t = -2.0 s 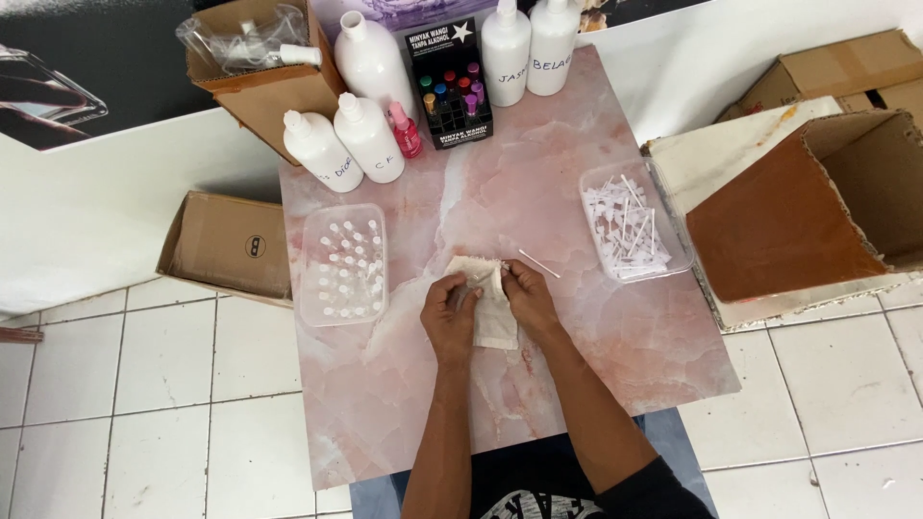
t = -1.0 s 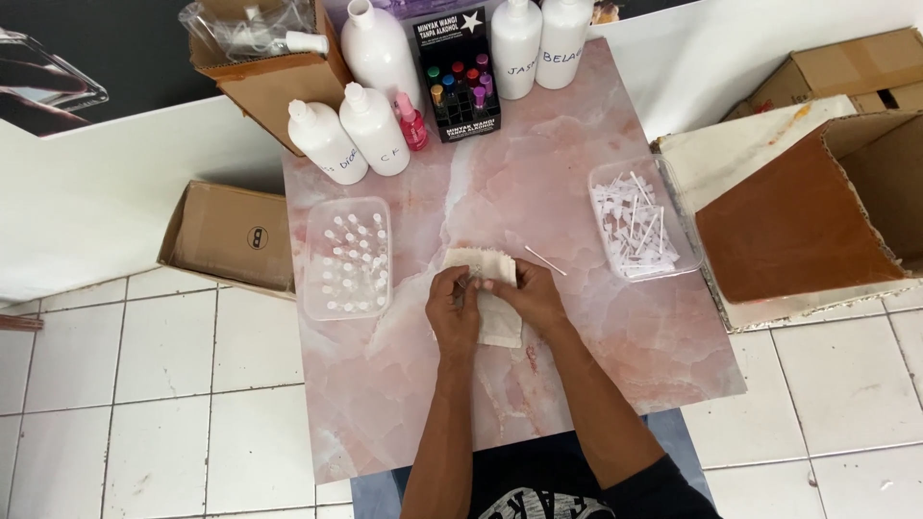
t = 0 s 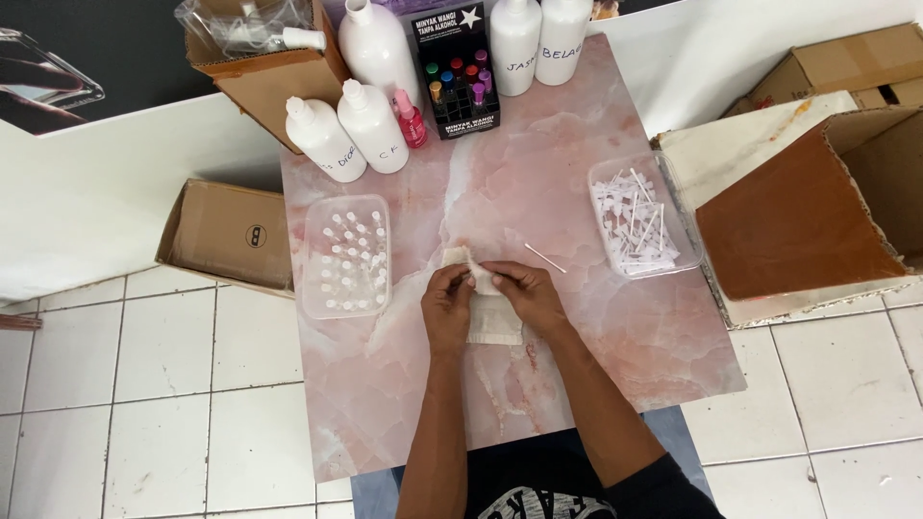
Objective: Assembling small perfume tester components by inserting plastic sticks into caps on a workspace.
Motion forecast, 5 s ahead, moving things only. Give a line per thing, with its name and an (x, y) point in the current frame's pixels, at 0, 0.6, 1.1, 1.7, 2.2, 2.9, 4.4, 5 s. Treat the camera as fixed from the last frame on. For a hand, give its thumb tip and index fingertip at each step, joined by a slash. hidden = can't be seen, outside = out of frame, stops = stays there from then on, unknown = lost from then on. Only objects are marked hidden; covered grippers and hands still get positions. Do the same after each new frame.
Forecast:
right hand: (494, 274)/(481, 262) (485, 279)/(483, 272) (491, 272)/(487, 270) (493, 278)/(487, 271) (506, 266)/(505, 264) (478, 289)/(476, 273) stops

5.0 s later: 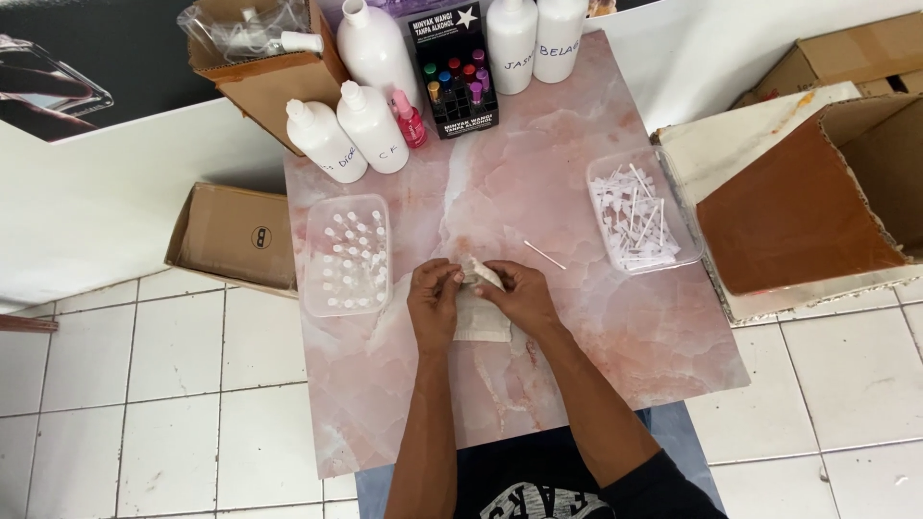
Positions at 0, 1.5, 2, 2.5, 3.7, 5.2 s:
left hand: (458, 272)/(458, 267) (466, 275)/(470, 268) (470, 274)/(477, 273) (473, 275)/(476, 270) (465, 280)/(472, 259) (472, 283)/(466, 266)
right hand: (474, 289)/(479, 267) (515, 253)/(478, 263) (477, 285)/(477, 270) (477, 287)/(475, 268) (503, 258)/(486, 267) (505, 265)/(492, 265)

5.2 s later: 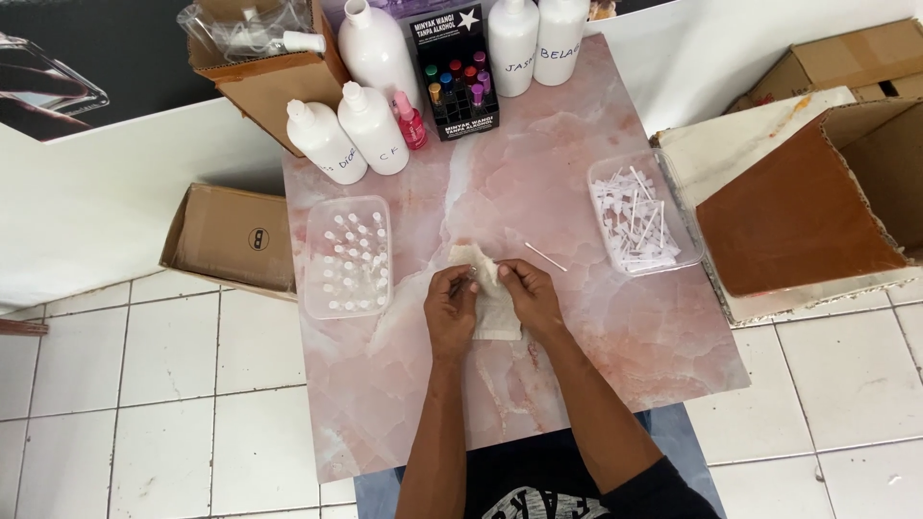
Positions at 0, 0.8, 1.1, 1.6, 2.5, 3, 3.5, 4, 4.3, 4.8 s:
right hand: (507, 265)/(494, 266) (497, 268)/(490, 271) (510, 264)/(501, 275) (498, 268)/(493, 276) (506, 261)/(498, 272) (505, 257)/(496, 268) (485, 271)/(481, 265) (481, 269)/(478, 264) (485, 276)/(471, 271) (480, 284)/(475, 269)

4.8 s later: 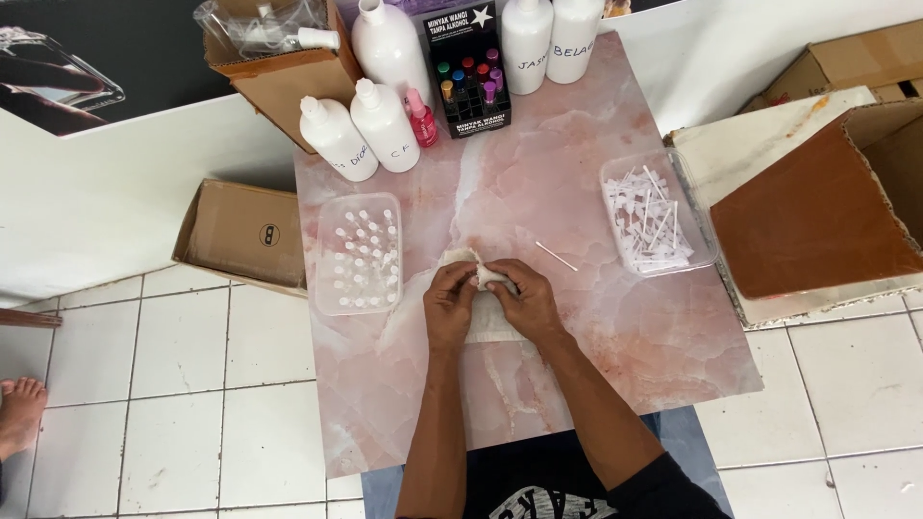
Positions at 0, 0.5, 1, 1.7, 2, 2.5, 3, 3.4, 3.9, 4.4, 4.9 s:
right hand: (489, 283)/(485, 267) (490, 283)/(484, 267) (487, 286)/(482, 267) (487, 286)/(484, 263) (490, 276)/(484, 272) (506, 269)/(494, 273) (485, 283)/(485, 274) (494, 278)/(485, 269) (500, 270)/(491, 270) (486, 273)/(487, 269) (520, 258)/(507, 258)

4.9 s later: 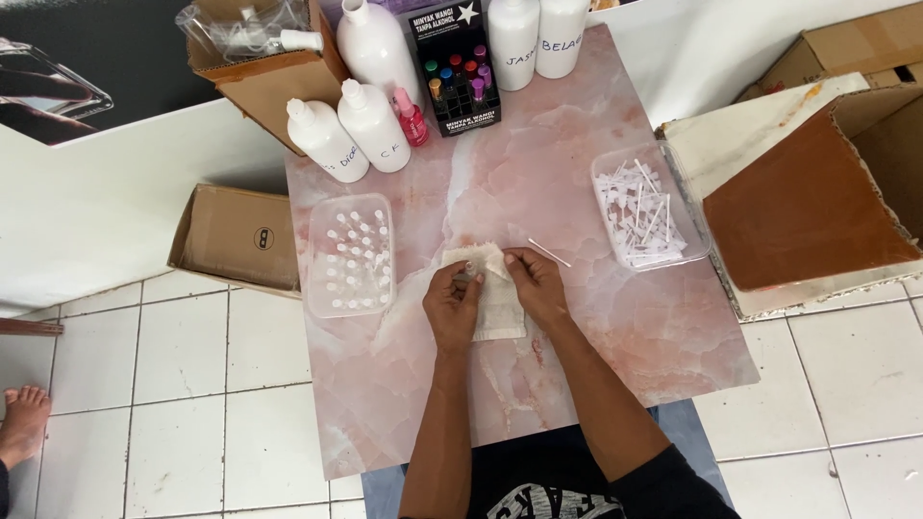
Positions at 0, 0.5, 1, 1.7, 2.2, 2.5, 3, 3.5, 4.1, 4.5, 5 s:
right hand: (512, 254)/(499, 255) (505, 257)/(496, 264) (487, 265)/(480, 259) (494, 268)/(490, 261) (504, 254)/(499, 254) (505, 256)/(498, 258) (496, 264)/(485, 267) (488, 277)/(485, 256) (486, 273)/(478, 259) (480, 285)/(470, 266) (486, 278)/(476, 261)

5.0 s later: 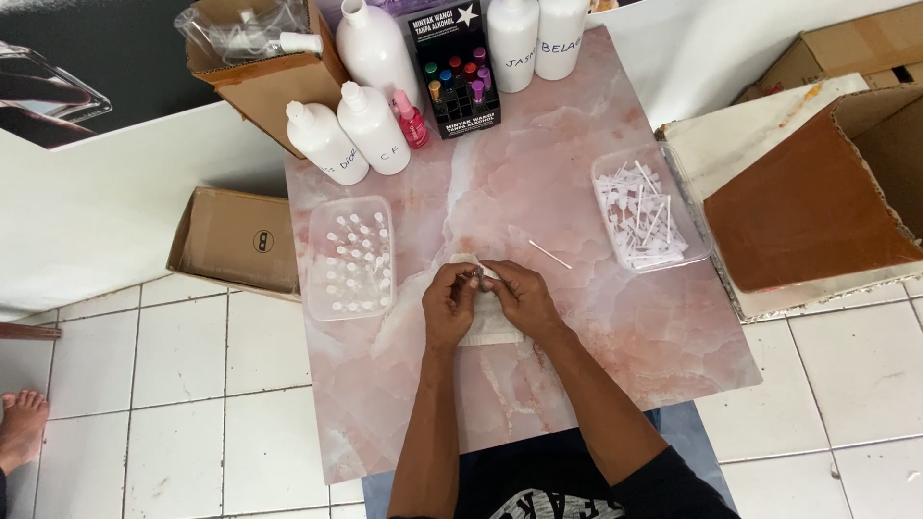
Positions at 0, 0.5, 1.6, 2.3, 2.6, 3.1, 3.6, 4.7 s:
left hand: (475, 276)/(479, 268) (468, 272)/(472, 268) (464, 263)/(469, 258) (480, 276)/(482, 261) (490, 279)/(477, 254) (495, 285)/(481, 275) (485, 278)/(474, 264) (483, 281)/(473, 263)
right hand: (487, 280)/(476, 263) (478, 284)/(478, 265) (506, 256)/(489, 267) (486, 276)/(482, 271) (493, 270)/(486, 269) (490, 271)/(485, 269) (486, 275)/(491, 260) (502, 261)/(503, 267)

